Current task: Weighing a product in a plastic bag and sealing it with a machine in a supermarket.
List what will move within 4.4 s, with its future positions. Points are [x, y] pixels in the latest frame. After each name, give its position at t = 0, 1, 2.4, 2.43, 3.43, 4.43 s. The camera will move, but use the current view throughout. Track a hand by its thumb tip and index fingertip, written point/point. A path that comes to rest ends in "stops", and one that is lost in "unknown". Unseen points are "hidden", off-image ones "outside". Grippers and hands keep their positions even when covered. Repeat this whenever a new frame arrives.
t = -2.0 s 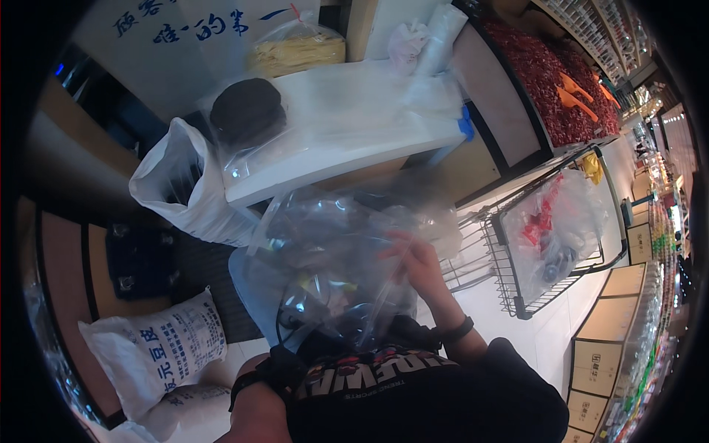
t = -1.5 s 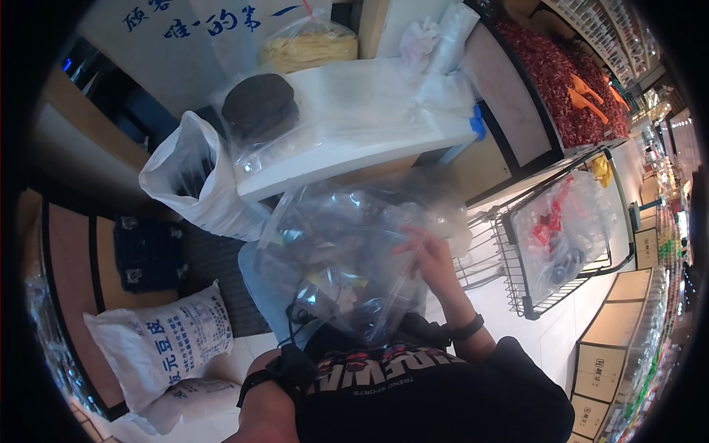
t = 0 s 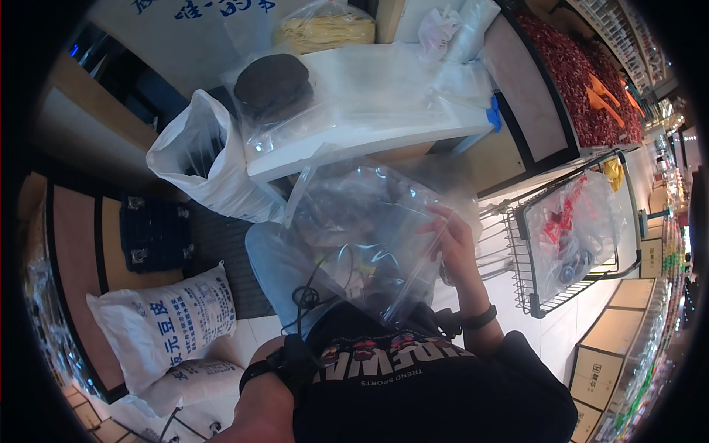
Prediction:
large clear zip bag: [371, 238] [394, 227] [371, 220] [378, 219] [345, 249] [367, 242]
right hand: [439, 220]/[430, 209] [449, 217]/[442, 205] [368, 261]/[364, 254] [363, 261]/[360, 254] [341, 259]/[340, 249] [403, 265]/[404, 259]

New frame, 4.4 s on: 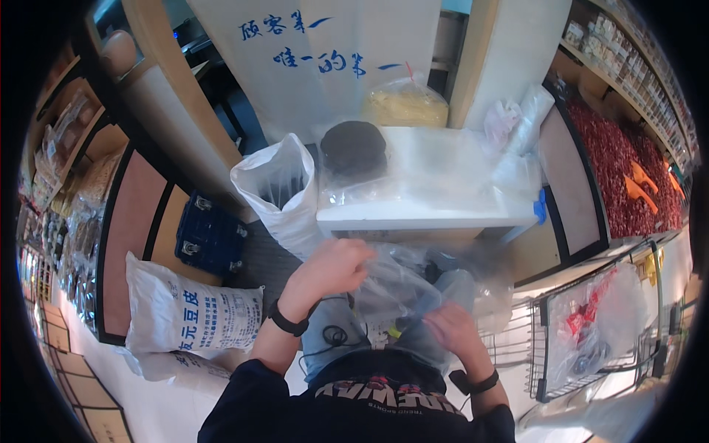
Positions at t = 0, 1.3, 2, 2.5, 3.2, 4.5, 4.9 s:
large clear zip bag: [401, 297] [404, 302] [408, 308] [412, 308] [405, 318] [419, 323] [422, 320]
left hand: [359, 267]/[375, 257] [372, 306]/[381, 269] [351, 318]/[367, 288] [394, 342]/[429, 275] [404, 341]/[433, 285] [416, 304]/[421, 294] [416, 291]/[424, 284]
right hand: [427, 325]/[429, 319] [429, 332]/[440, 316] [429, 337]/[437, 332] [420, 337]/[427, 330] [414, 328]/[424, 318] [448, 337]/[451, 330] [455, 327]/[459, 322]

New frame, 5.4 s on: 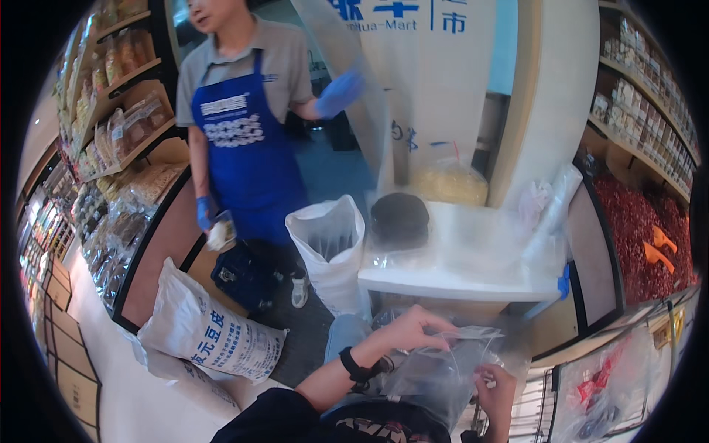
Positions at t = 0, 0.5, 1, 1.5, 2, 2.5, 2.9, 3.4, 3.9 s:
large clear zip bag: [438, 371] [444, 366] [438, 362] [432, 360] [458, 345] [493, 319] [504, 231] [488, 234] hidden
left hand: [445, 346]/[452, 334] [437, 322]/[439, 314] [430, 316]/[433, 313] [397, 390]/[413, 327] [405, 355]/[420, 326] [438, 306]/[458, 287] [457, 200]/[469, 189] [433, 231]/[451, 201] outside
right hand: [473, 376]/[480, 371] [481, 370]/[487, 368] [483, 368]/[488, 368] [474, 378]/[477, 377] [478, 377]/[499, 367] [503, 353]/[506, 355] [545, 360]/[571, 335] outside unknown

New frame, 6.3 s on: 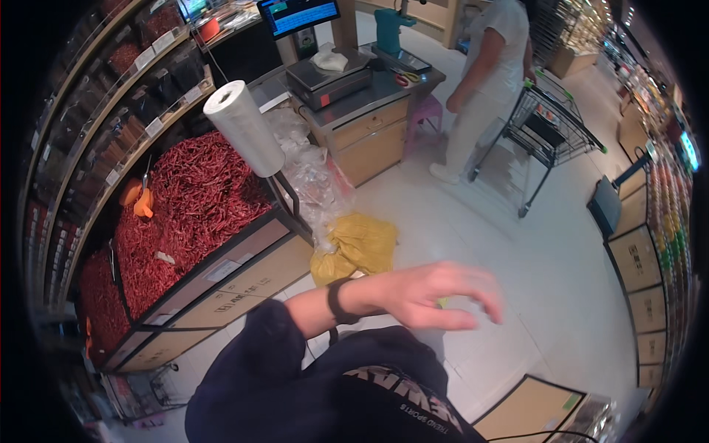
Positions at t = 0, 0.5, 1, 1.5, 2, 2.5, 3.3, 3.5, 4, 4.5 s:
small plastic bag of white powder: [329, 60] [329, 60] [329, 60] [329, 60] [324, 64] [329, 43] [326, 48] [323, 49] [311, 58] [315, 55]

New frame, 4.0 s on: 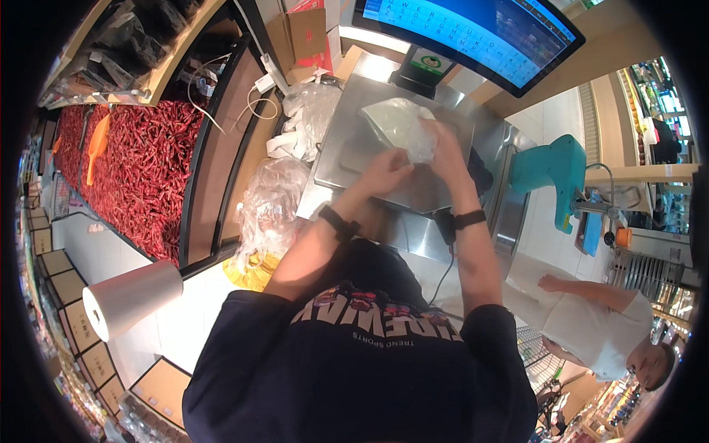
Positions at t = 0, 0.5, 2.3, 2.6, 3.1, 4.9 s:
small plastic bag of white powder: [401, 126] [411, 131] [411, 131] [411, 131] [404, 128] [520, 293]
left hand: [409, 170]/[404, 155] [373, 185]/[365, 193] [341, 172]/[331, 182] [361, 168]/[352, 179] [349, 178]/[342, 188] [488, 293]/[504, 245]
right hand: [429, 145]/[423, 126] [428, 219]/[435, 222] [493, 82]/[502, 75] [464, 157]/[477, 150] [405, 136]/[430, 118] [527, 303]/[531, 290]

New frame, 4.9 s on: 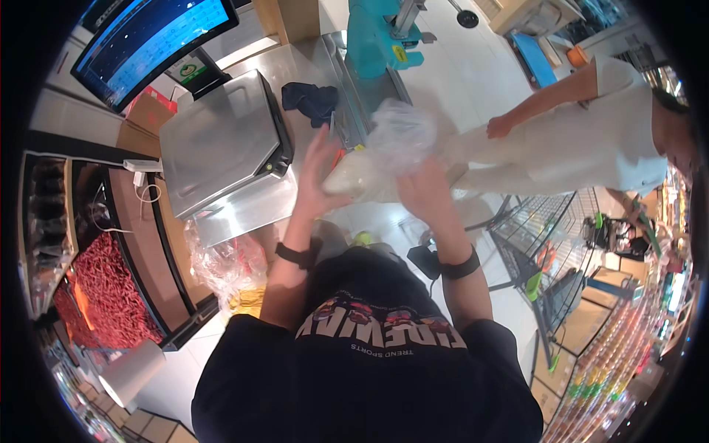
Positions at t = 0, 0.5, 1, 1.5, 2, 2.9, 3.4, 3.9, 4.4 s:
small plastic bag of white powder: [374, 166] [434, 125] [438, 82] [384, 61] [407, 58] [403, 69] [413, 72] [408, 77] [402, 66]
metal sealer lever with black knob: [468, 19] [468, 19] [468, 19] [468, 19] [468, 19] [451, 27] [451, 37] [431, 35] [447, 100]
left hand: [350, 194]/[323, 135] [428, 191]/[419, 155] [449, 109]/[432, 81] [413, 91]/[396, 77] [417, 71]/[414, 51] [402, 55]/[403, 50] [404, 52]/[399, 51] [400, 45]/[394, 54] [396, 57]/[397, 53]
right hand: [393, 169]/[383, 152] [461, 102]/[451, 121] [446, 69]/[449, 73] [419, 50]/[419, 45] [422, 64]/[420, 56] [443, 16]/[442, 30] [446, 24]/[446, 42] [430, 38]/[429, 39] [439, 97]/[436, 106]

